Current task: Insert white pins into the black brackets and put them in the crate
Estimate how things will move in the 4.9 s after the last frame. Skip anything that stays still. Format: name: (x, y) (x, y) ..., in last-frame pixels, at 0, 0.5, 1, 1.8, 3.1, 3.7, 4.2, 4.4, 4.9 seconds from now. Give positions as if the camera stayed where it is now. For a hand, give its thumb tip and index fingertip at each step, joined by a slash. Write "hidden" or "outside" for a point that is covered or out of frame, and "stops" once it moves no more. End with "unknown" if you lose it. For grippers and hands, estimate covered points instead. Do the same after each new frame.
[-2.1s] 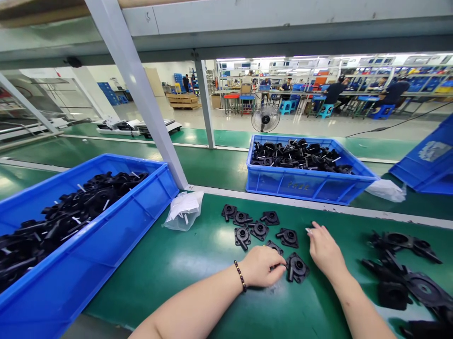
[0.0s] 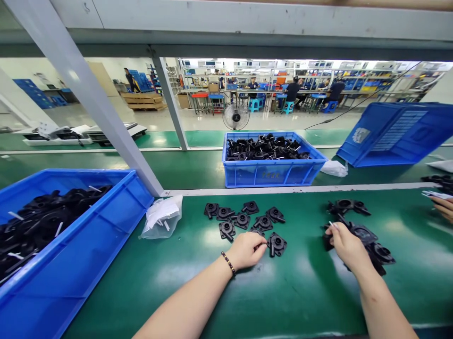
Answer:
bunch of white pins: (331, 224) (314, 225) (342, 221) (323, 214) (301, 201) (333, 211) (347, 229) (320, 227) (321, 227)
black plastic bracket: (328, 241) (286, 231) stops
black plastic bracket: (333, 228) (333, 228) (332, 227) (313, 229) (292, 211) (286, 207) stops
black plastic bracket: (360, 263) (360, 263) (360, 263) (360, 263) (360, 263) (360, 263) (339, 242) (308, 236) (303, 231)
single white pin: hidden hidden hidden hidden hidden hidden hidden (321, 244) (316, 262)
right hand: (329, 227)/(328, 233) (312, 227)/(309, 235) (338, 225)/(334, 228) (320, 215)/(322, 221) (301, 200)/(296, 206) (329, 212)/(327, 217) (345, 230)/(346, 241) (321, 227)/(322, 239) (318, 224)/(317, 235)

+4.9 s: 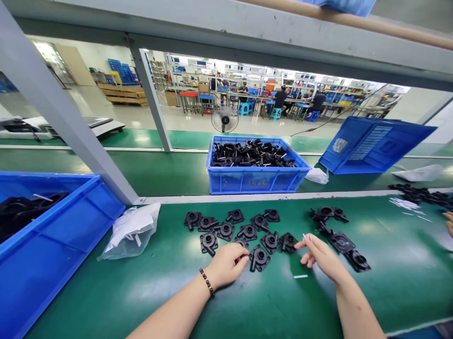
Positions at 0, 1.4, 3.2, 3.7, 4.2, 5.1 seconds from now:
bunch of white pins: (305, 238) (295, 268) (248, 251) (247, 249) (242, 245) (237, 245)
left hand: (246, 257)/(250, 259) (244, 254)/(248, 258) (246, 265)/(250, 267) (250, 258)/(259, 262) (247, 250)/(252, 255) (241, 246)/(243, 256)
right hand: (303, 236)/(301, 247) (300, 275)/(302, 280) (245, 250)/(239, 234) unknown

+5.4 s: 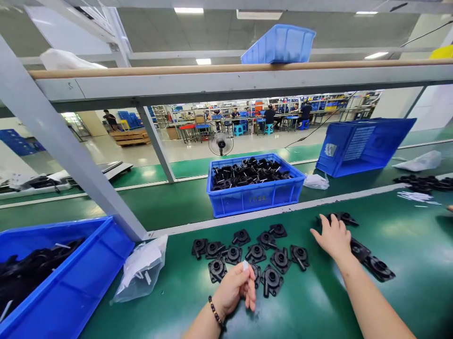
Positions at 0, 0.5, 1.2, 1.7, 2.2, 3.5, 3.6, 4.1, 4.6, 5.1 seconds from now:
black plastic bracket: (320, 222) (316, 226) (310, 224) (293, 227) stops
black plastic bracket: (331, 241) (325, 242) (323, 242) (316, 246) (308, 243) (301, 243) stops
black plastic bracket: (359, 250) (359, 250) (359, 250) (359, 250) (359, 250) (318, 235) (318, 233) (312, 236) stops
black plastic bracket: (333, 219) (333, 219) (333, 219) (333, 219) (333, 219) (333, 219) (333, 219) (333, 219) (333, 218) (320, 224)
right hand: (315, 227)/(323, 218) (316, 227)/(319, 235) (312, 225)/(310, 227) (310, 233)/(309, 232) (305, 229)/(302, 223) (323, 232)/(317, 232) (322, 232)/(316, 232) (322, 231)/(316, 229) (333, 229)/(330, 215) (325, 224)/(326, 222)

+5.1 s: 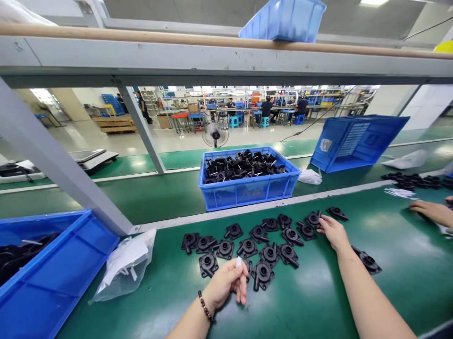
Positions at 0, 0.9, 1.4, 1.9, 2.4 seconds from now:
black plastic bracket: (335, 213) (335, 213) (329, 212) (307, 219) (308, 221)
right hand: (317, 219)/(317, 216) (322, 219)/(321, 213) (328, 212)/(329, 206) (317, 220)/(311, 213) (328, 219)/(325, 214)

